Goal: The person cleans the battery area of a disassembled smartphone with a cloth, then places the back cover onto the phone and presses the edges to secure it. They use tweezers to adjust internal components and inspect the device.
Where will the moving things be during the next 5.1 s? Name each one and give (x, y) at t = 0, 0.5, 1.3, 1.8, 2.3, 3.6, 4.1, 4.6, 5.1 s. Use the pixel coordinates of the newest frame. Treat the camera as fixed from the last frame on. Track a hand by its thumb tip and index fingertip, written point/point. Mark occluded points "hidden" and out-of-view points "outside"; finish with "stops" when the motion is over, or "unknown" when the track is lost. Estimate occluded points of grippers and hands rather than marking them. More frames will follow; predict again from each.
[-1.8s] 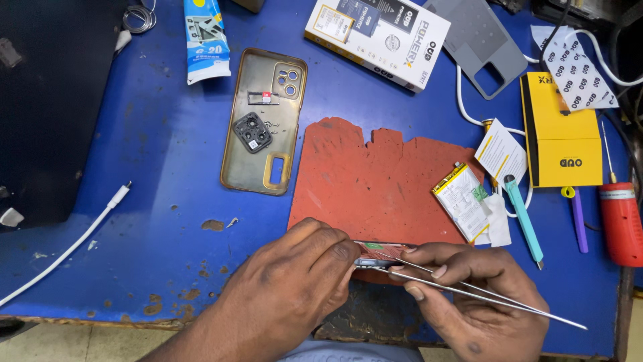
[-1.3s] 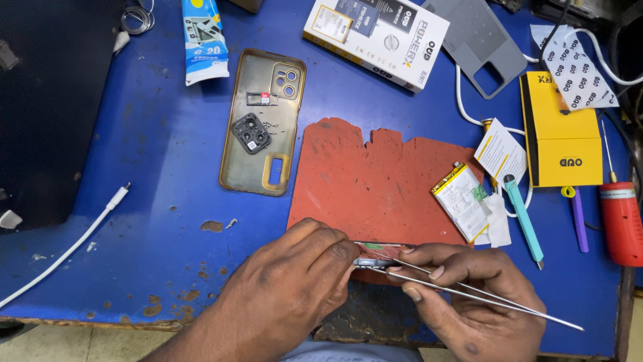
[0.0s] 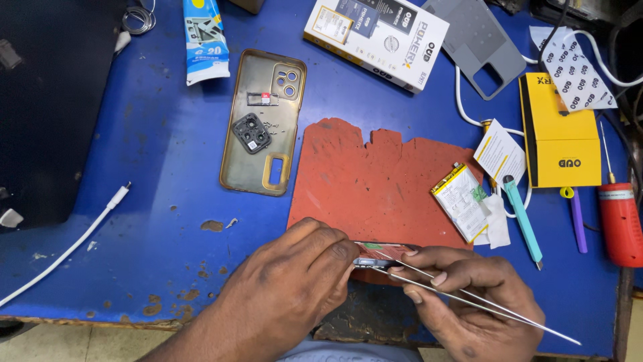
metal tweezers: (470, 299) (469, 301) (481, 316) (553, 313) (516, 338) (467, 344) (471, 337) (476, 336) (444, 334)
right hand: (418, 288)/(440, 276) (419, 288)/(442, 277) (428, 303)/(457, 296) (531, 310)/(558, 311) (469, 333)/(485, 329) (418, 325)/(433, 324) (428, 325)/(440, 322) (431, 316)/(445, 315) (399, 320)/(411, 315)

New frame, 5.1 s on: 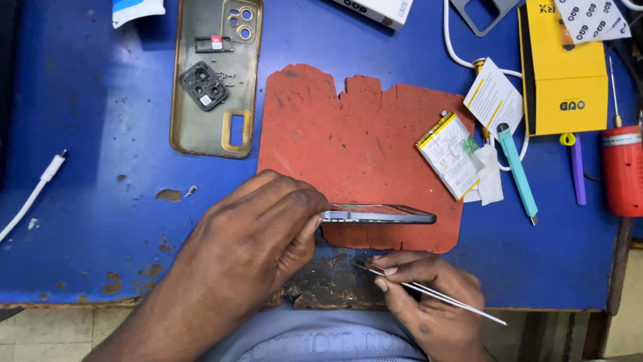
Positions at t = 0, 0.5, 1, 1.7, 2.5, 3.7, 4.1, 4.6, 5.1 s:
metal tweezers: (430, 293) (425, 292) (429, 285) (430, 277) (430, 269) (429, 276) (443, 250) (467, 262) (434, 278)
right hand: (385, 282)/(397, 276) (379, 280)/(391, 273) (385, 279)/(395, 273) (388, 273)/(393, 266) (387, 272)/(394, 260) (386, 273)/(393, 265) (415, 257)/(426, 247) (445, 261)/(451, 251) (389, 258)/(415, 256)

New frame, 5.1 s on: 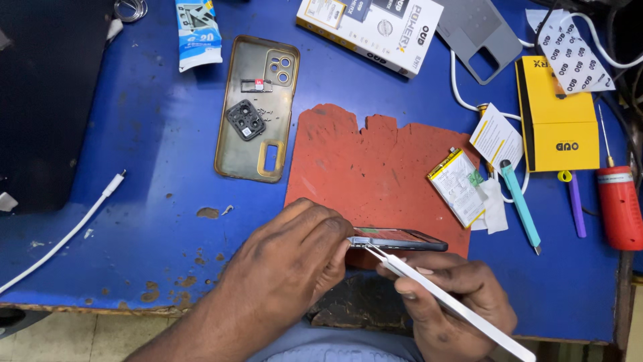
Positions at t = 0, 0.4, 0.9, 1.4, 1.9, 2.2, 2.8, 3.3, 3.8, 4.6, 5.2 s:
metal tweezers: (447, 301) (443, 298) (386, 309) (461, 301) (466, 293) (448, 297) (436, 298) (440, 298) (440, 298) (409, 257) (402, 255)
right hand: (405, 280)/(429, 279) (398, 275)/(423, 276) (360, 304)/(383, 290) (438, 303)/(446, 278) (447, 287)/(455, 245) (417, 282)/(441, 263) (397, 268)/(421, 257) (401, 269)/(423, 257) (407, 275)/(429, 259) (374, 250)/(383, 234) (375, 254)/(370, 234)

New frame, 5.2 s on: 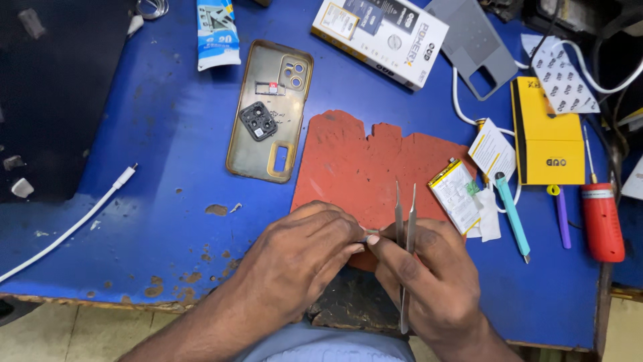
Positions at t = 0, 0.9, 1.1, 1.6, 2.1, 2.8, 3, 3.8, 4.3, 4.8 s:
disassembled smartphone: (364, 239) (363, 236) (363, 236) (362, 236) (369, 239) (373, 237) stops
metal tweezers: (405, 257) (441, 257) (427, 253) (416, 247) (418, 252) (505, 279) (472, 280) (487, 272) (489, 319) (518, 323)
left hand: (358, 249)/(357, 236) (358, 249)/(355, 229) (358, 249)/(360, 219) (355, 248)/(362, 210) (356, 243)/(373, 202) (360, 242)/(369, 203) (361, 240)/(370, 203) (363, 239)/(370, 202) (354, 238)/(363, 205) (346, 237)/(354, 209)
right hand: (377, 257)/(375, 236) (412, 251)/(431, 246) (400, 252)/(414, 246) (384, 241)/(405, 237) (385, 245)/(407, 244) (467, 273)/(477, 260) (431, 270)/(459, 264) (448, 261)/(470, 266) (456, 293)/(473, 296) (492, 309)/(506, 307)

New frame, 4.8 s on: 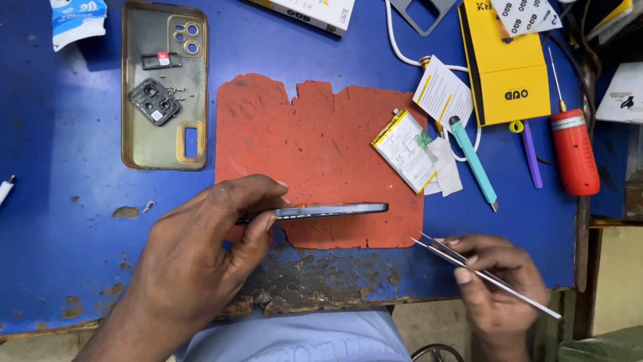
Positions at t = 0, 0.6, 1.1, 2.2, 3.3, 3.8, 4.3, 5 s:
disassembled smartphone: (301, 211) (299, 203) (289, 194) stops
metal tweezers: (484, 275) (468, 273) (478, 228) (484, 221) (388, 254) (390, 252) (384, 257) (357, 258)
left hand: (270, 216)/(271, 184) (286, 218)/(279, 195) (273, 209)/(261, 192) (263, 201)/(259, 187) (272, 221)/(260, 215) (276, 230)/(263, 218) (276, 221)/(265, 210) (276, 217)/(267, 211)
right hand: (458, 263)/(472, 260) (429, 260)/(440, 251) (442, 206)/(452, 203) (447, 204)/(459, 203) (341, 232)/(353, 231) (341, 233)/(353, 227) (339, 232)/(352, 233) (328, 255)/(337, 255)

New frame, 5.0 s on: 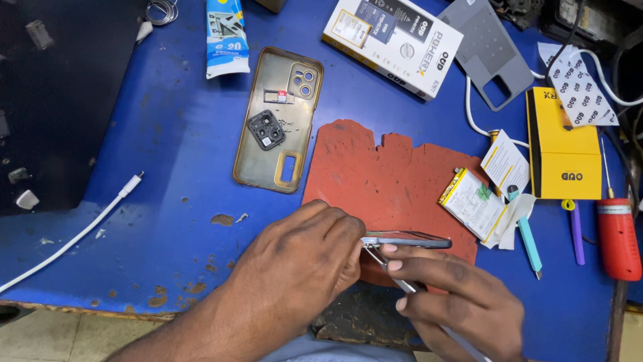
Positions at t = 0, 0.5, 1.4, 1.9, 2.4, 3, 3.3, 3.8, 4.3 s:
metal tweezers: (427, 306) (389, 286) (507, 302) (493, 303) (431, 307) (431, 309) (431, 309) (431, 309) (392, 302)
left hand: (361, 254)/(352, 246) (364, 260)/(351, 248) (363, 253)/(352, 244) (363, 252)/(352, 245) (362, 256)/(352, 245) (363, 258)/(352, 245) (363, 259)/(352, 246) (364, 257)/(351, 245) (347, 265)/(359, 242)
right hand: (396, 297)/(410, 300) (392, 317)/(405, 311) (461, 287)/(481, 298) (429, 283)/(454, 275) (392, 286)/(417, 281) (395, 286)/(419, 281) (393, 289)/(418, 283) (394, 289)/(421, 284) (377, 294)/(372, 299)

